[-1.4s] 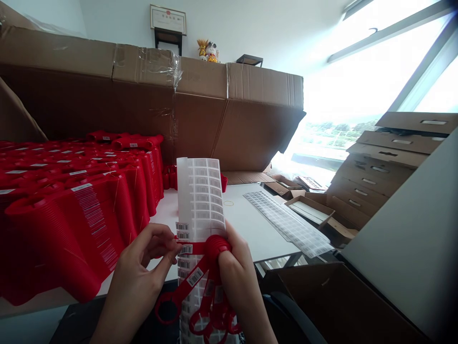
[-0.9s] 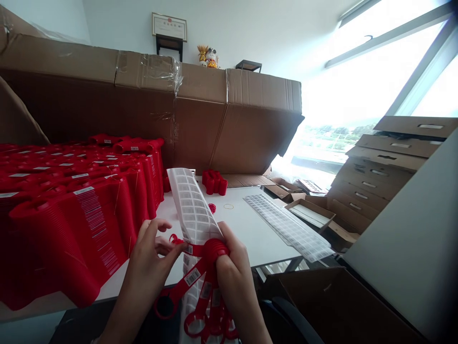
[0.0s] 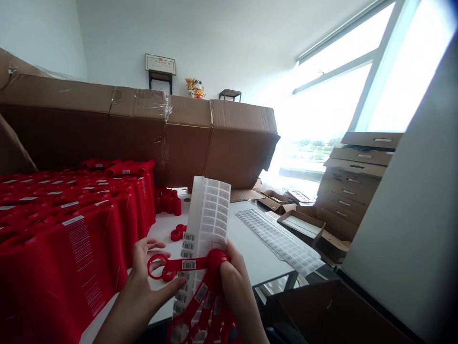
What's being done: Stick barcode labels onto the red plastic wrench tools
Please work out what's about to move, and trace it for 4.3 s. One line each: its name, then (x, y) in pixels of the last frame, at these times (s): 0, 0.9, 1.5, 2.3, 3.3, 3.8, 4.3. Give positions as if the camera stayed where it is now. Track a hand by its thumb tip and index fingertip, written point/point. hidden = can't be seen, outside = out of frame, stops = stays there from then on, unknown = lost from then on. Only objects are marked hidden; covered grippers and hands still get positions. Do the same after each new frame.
white barcode label sheet: (203, 250) (189, 243) (201, 244) stops
bunch of red plastic wrenches: (197, 291) (267, 273) (234, 260) (203, 276) (201, 279) (201, 281) (201, 283)
left hand: (185, 272)/(162, 245) (190, 228)/(185, 225) (200, 232)/(198, 227) (189, 281)/(187, 267) (186, 284)/(183, 271) (190, 272)/(185, 274) (190, 280)/(181, 259)
right hand: (212, 257)/(204, 245) (280, 256)/(272, 244) (244, 244)/(244, 246) (227, 279)/(217, 274) stops

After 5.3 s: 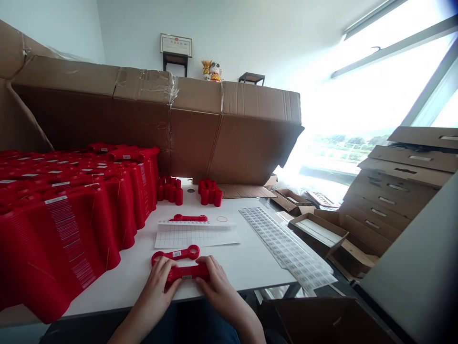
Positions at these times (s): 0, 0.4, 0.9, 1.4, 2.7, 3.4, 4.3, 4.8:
bunch of red plastic wrenches: (188, 273) (184, 283) (180, 303) (176, 324) (189, 305) (175, 283) (173, 255) (170, 255)
single red plastic wrench: (176, 254) (176, 254) (176, 254) (176, 254) (176, 254) (176, 254) (175, 244) (173, 249)
left hand: (179, 274)/(180, 271) (177, 280)/(180, 284) (169, 292)/(176, 291) (164, 318)/(161, 302) (183, 302)/(177, 309) (182, 281)/(173, 278) (158, 259)/(154, 241) (164, 257)/(163, 247)
right hand: (200, 279)/(195, 268) (191, 285)/(193, 289) (194, 295)/(190, 296) (193, 337)/(203, 293) (204, 312)/(202, 303) (183, 295)/(179, 281) (179, 251)/(177, 246) (176, 259)/(178, 251)

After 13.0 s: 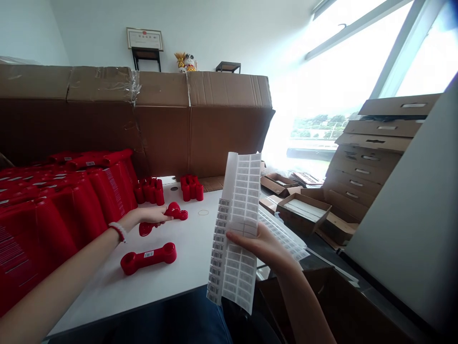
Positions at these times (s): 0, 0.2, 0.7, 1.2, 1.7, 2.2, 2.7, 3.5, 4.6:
white barcode label sheet: (236, 229) (229, 233) (177, 256) (127, 253) (104, 258) (112, 245) (136, 230) (138, 216) (137, 219)
bunch of red plastic wrenches: (159, 219) (170, 236) (141, 298) (73, 302) (44, 304) (53, 291) (100, 255) (88, 248) (89, 250)
barcode label: hidden hidden hidden hidden hidden (66, 236) (61, 248) (78, 254) (80, 254)
left hand: (177, 218)/(174, 219) (184, 235)/(183, 237) (166, 296)/(170, 290) (99, 253)/(102, 246) (57, 236)/(65, 245) (60, 232)/(65, 240) (44, 251)/(55, 260) (71, 250)/(75, 263) (73, 249)/(78, 261)
right hand: (225, 230)/(222, 226) (220, 230)/(218, 227) (163, 264)/(163, 255) (86, 276)/(108, 268) (61, 283)/(78, 279) (70, 272)/(85, 265) (111, 237)/(122, 235) (105, 226)/(121, 226) (105, 229)/(121, 229)

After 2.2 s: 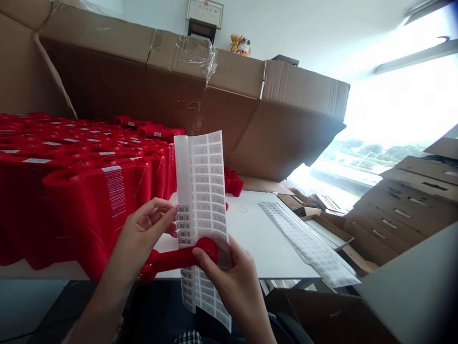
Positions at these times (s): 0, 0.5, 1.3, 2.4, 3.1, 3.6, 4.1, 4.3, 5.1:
white barcode label sheet: (203, 227) (222, 218) (250, 210) (250, 213) (243, 219) (265, 213) (260, 213) (256, 214) (232, 238)
bunch of red plastic wrenches: (177, 259) (201, 235) (211, 229) (213, 231) (205, 230) (224, 223) (218, 226) (207, 237) (203, 237)
barcode label: (182, 209) (192, 223) (209, 234) (208, 233) (205, 232) (222, 225) (215, 228) (203, 242) (205, 239)
left hand: (182, 205)/(178, 212) (189, 223)/(182, 231) (207, 228)/(203, 241) (207, 228)/(202, 239) (205, 235)/(195, 240) (183, 225)/(176, 248) unknown
right hand: (193, 246)/(197, 242) (214, 221)/(215, 221) (238, 214)/(234, 215) (239, 217)/(235, 218) (235, 217)/(230, 215) (253, 212)/(251, 213) (247, 215)/(244, 216) (238, 224)/(237, 221) (236, 236)/(225, 221)

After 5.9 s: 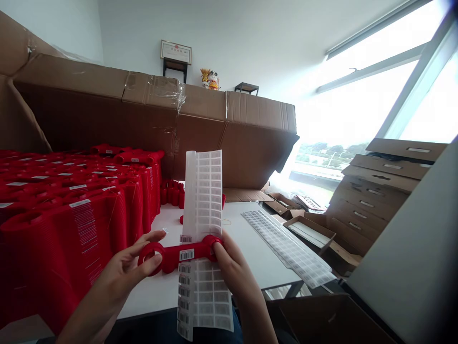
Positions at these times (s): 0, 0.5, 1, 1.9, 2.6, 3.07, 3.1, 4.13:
white barcode label sheet: (204, 241) (209, 253) (210, 246) (194, 238) (194, 235) (200, 239) (199, 240) (212, 249)
bunch of red plastic wrenches: (182, 253) (185, 271) (200, 267) (189, 276) (190, 276) (189, 267) stops
barcode label: (187, 255) (198, 274) (217, 299) (205, 308) (208, 309) (206, 303) (205, 303) hidden
barcode label: hidden hidden hidden (176, 270) (178, 269) (180, 259) (181, 259) (198, 266)
left hand: (162, 246)/(165, 239) (154, 263)/(166, 259) (152, 236)/(151, 232) (173, 256)/(161, 251) (178, 256)/(163, 250) (168, 245)/(148, 235) (171, 246)/(150, 233) (142, 252)/(163, 244)
right hand: (212, 237)/(201, 237) (216, 241)/(205, 240) (220, 242)/(211, 245) (209, 252)/(204, 260) (210, 256)/(207, 266) (211, 248)/(202, 250) (211, 249)/(201, 250) (218, 239)/(207, 230)

